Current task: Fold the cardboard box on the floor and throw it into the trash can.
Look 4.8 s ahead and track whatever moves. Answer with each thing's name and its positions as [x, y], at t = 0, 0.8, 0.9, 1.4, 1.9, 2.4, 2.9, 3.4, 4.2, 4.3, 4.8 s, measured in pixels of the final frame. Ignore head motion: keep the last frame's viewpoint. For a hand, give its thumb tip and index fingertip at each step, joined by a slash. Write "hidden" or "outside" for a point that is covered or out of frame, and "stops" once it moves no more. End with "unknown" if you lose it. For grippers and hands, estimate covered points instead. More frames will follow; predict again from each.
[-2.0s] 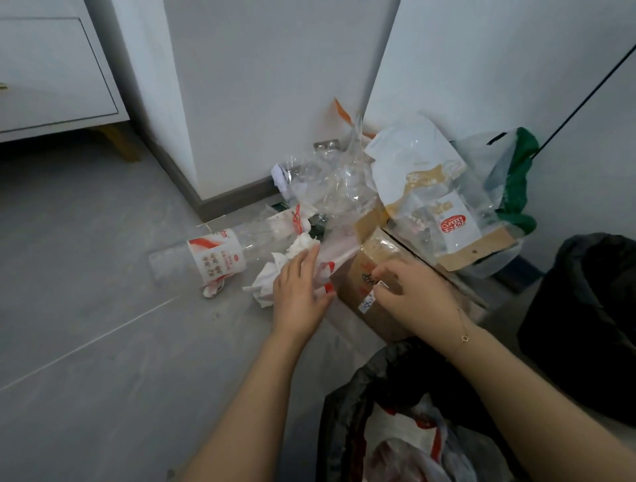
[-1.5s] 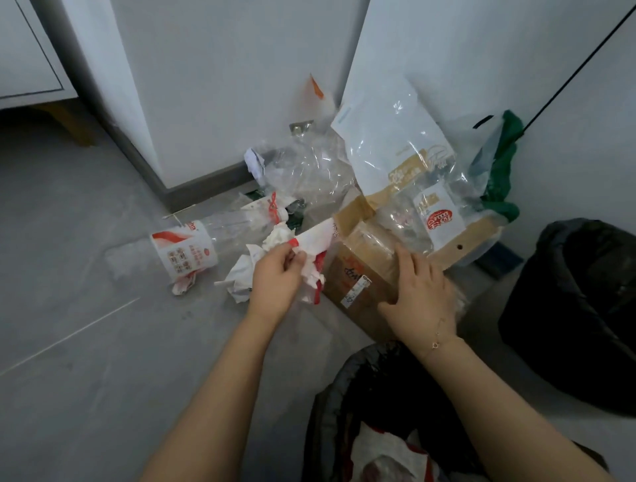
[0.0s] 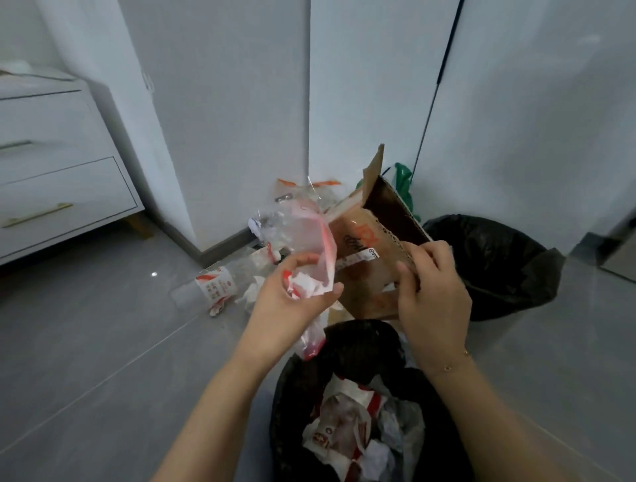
brown cardboard box: [370, 253] [424, 284] [431, 282] [456, 257] [383, 257] [351, 366] [367, 365] [370, 357] [338, 376] [343, 375] [323, 353]
red and white plastic bag: [310, 273] [396, 434] [396, 424] [395, 382] [372, 452] stops
left hand: [340, 287]/[328, 259] [369, 456]/[384, 417] [367, 442]/[380, 405] [379, 405]/[377, 371] [337, 338]/[347, 330] [316, 278]/[329, 280] [336, 308]/[360, 302] [384, 293]/[382, 260] [342, 369]/[374, 272] [345, 375]/[375, 272] [373, 343]/[399, 241]
right hand: [404, 260]/[402, 245] [435, 328]/[430, 309] [442, 322]/[438, 303] [480, 284]/[480, 256] [447, 260]/[434, 230] [382, 353]/[352, 335] [386, 395]/[400, 380] [368, 378]/[390, 299] [358, 383]/[356, 309] [361, 384]/[356, 307] [402, 333]/[387, 336]

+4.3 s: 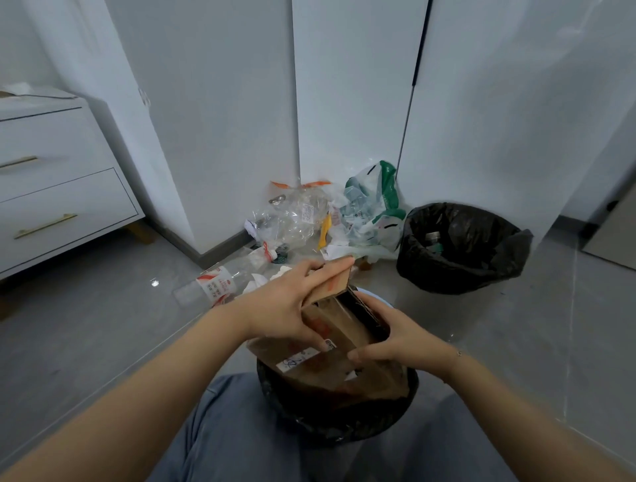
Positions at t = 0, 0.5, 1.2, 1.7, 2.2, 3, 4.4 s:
brown cardboard box: [330, 348] [308, 324] [293, 310] [338, 336] [350, 348] [328, 395] [214, 299]
blue trash can with black liner: [336, 398] [336, 398] [336, 398] [355, 374] [344, 353] [328, 364] [243, 320]
left hand: [331, 347]/[354, 257] [351, 313]/[369, 226] [307, 289]/[303, 195] [370, 362]/[404, 296] [392, 379]/[416, 326] [384, 346]/[356, 377] [233, 308]/[233, 253]
right hand: [346, 355]/[341, 290] [384, 312]/[372, 317] [411, 325]/[421, 341] [429, 311]/[433, 331] [422, 312]/[412, 307] [352, 332]/[354, 332] [314, 317]/[297, 327]

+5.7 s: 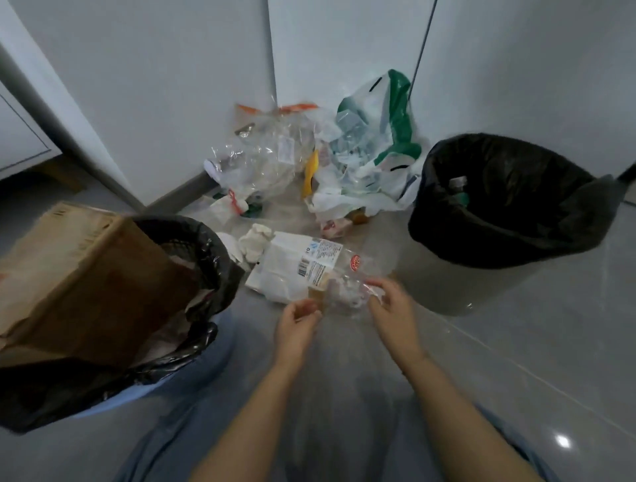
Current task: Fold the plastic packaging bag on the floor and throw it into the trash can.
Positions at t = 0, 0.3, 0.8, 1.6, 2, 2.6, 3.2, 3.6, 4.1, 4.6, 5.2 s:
white and tan plastic packaging bag: [313, 270] [298, 249] [308, 236] [322, 277] [336, 303] [339, 318] [244, 305] [152, 274] [20, 222] [85, 249] [171, 301]
blue trash can with black liner: [129, 328] [129, 328] [129, 328] [129, 328] [129, 328] [129, 328] [129, 328] [129, 328] [129, 328] [159, 341] [155, 316]
left hand: [319, 316]/[318, 304] [306, 291]/[291, 291] [327, 285]/[306, 271] [304, 288]/[305, 270] [281, 268]/[312, 280] [314, 301]/[309, 278] [288, 307]/[210, 217] [124, 262]/[118, 189] outside [46, 248]/[1, 143] [117, 310]/[121, 224]
right hand: [367, 296]/[359, 284] [325, 262]/[337, 241] [343, 282]/[339, 271] [346, 293]/[341, 273] [371, 306]/[375, 303] [388, 308]/[375, 279] [291, 266]/[312, 231] [261, 252]/[265, 228] [200, 295]/[179, 244] [222, 323]/[203, 335] [254, 329]/[244, 346]

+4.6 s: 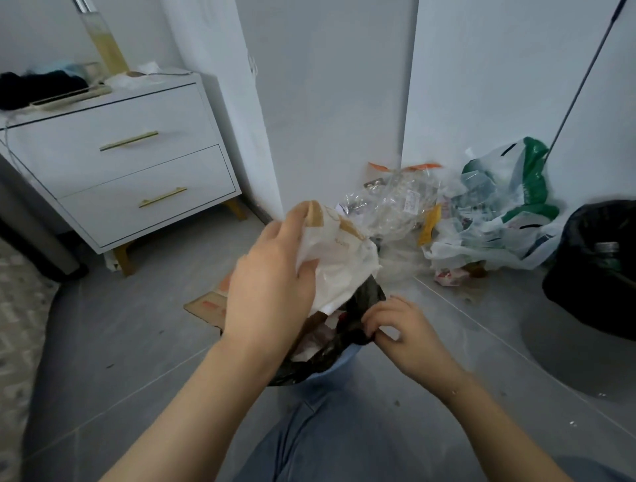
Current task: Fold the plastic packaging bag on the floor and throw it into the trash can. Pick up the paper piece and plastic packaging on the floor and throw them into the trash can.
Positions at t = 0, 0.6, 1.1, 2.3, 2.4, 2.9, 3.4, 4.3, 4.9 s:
white and tan plastic packaging bag: [336, 256] [334, 306] [339, 313] [258, 296] stops
blue trash can with black liner: [313, 338] [305, 319] [301, 319] [251, 336] stops
white paper piece: hidden hidden hidden [359, 280] [356, 277] [339, 286] [373, 274] [385, 303] [381, 287]
crumpled cream tissue: [370, 266] [370, 266] [370, 266] [370, 266] [370, 266] [370, 266] [351, 273] [377, 286] [398, 296]
left hand: [311, 253]/[311, 196] [305, 305]/[320, 246] [358, 313]/[367, 283] [367, 288]/[359, 268] [370, 289]/[359, 265] [346, 289]/[338, 274] [375, 283]/[372, 256] [395, 305]/[385, 282] [393, 284]/[377, 269]
right hand: [370, 332]/[359, 337] [392, 345]/[388, 355] [391, 345]/[388, 353] [421, 325]/[412, 315] [421, 327]/[414, 316] [404, 318]/[396, 309] [399, 277]/[389, 268] [462, 293]/[468, 279] [457, 302]/[455, 302]

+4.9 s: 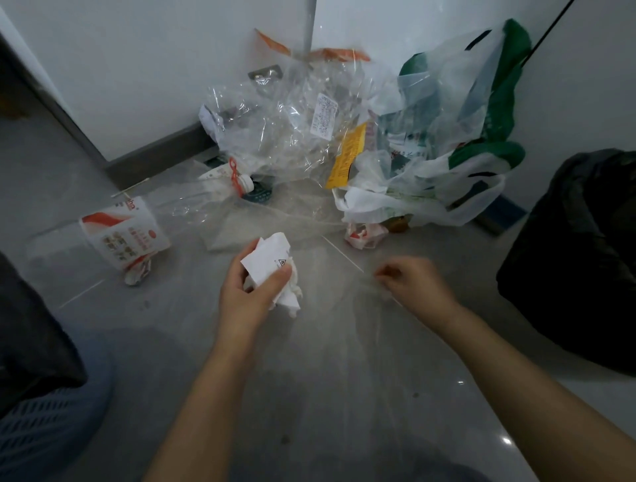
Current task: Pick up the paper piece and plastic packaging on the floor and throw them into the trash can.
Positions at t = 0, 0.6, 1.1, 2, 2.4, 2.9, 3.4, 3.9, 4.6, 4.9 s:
white paper piece: [269, 265] [268, 264] [289, 288] hidden hidden hidden outside outside outside outside
crumpled cream tissue: [293, 285] [301, 274] [341, 300] hidden hidden hidden hidden hidden outside outside
small pink and red plastic wrapper: [365, 235] [358, 251] [451, 249] hidden hidden outside hidden hidden hidden hidden
left hand: [286, 267]/[261, 239] [282, 266]/[268, 244] [309, 295]/[298, 261] unknown
right hand: [375, 279]/[372, 277] [356, 256]/[355, 254] [463, 275]/[459, 262] unknown

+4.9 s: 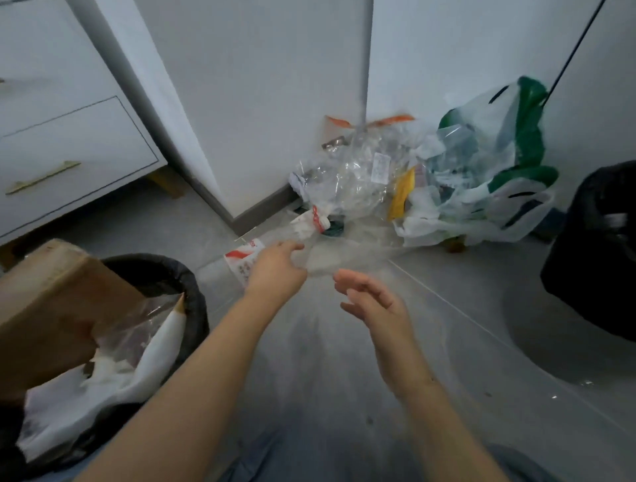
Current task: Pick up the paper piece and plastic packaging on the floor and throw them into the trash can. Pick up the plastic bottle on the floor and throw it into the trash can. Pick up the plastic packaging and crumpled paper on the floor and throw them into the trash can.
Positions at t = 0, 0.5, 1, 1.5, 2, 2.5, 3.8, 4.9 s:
clear plastic bottle with red and white label: [253, 256] [265, 255] [372, 310] outside outside outside outside hidden
small crumpled paper scrap: [264, 301] [264, 301] [264, 301] [264, 301] [264, 301] [264, 301] [264, 301] [277, 287]
left hand: [296, 270]/[301, 246] [300, 268]/[293, 222] [402, 327]/[399, 265] [579, 232]/[577, 213] outside/[582, 193] [622, 259]/[605, 231] [393, 287]/[397, 268] [281, 283]/[280, 287]
right hand: [349, 296]/[338, 278] [346, 298]/[345, 287] [436, 256]/[413, 255] outside unknown

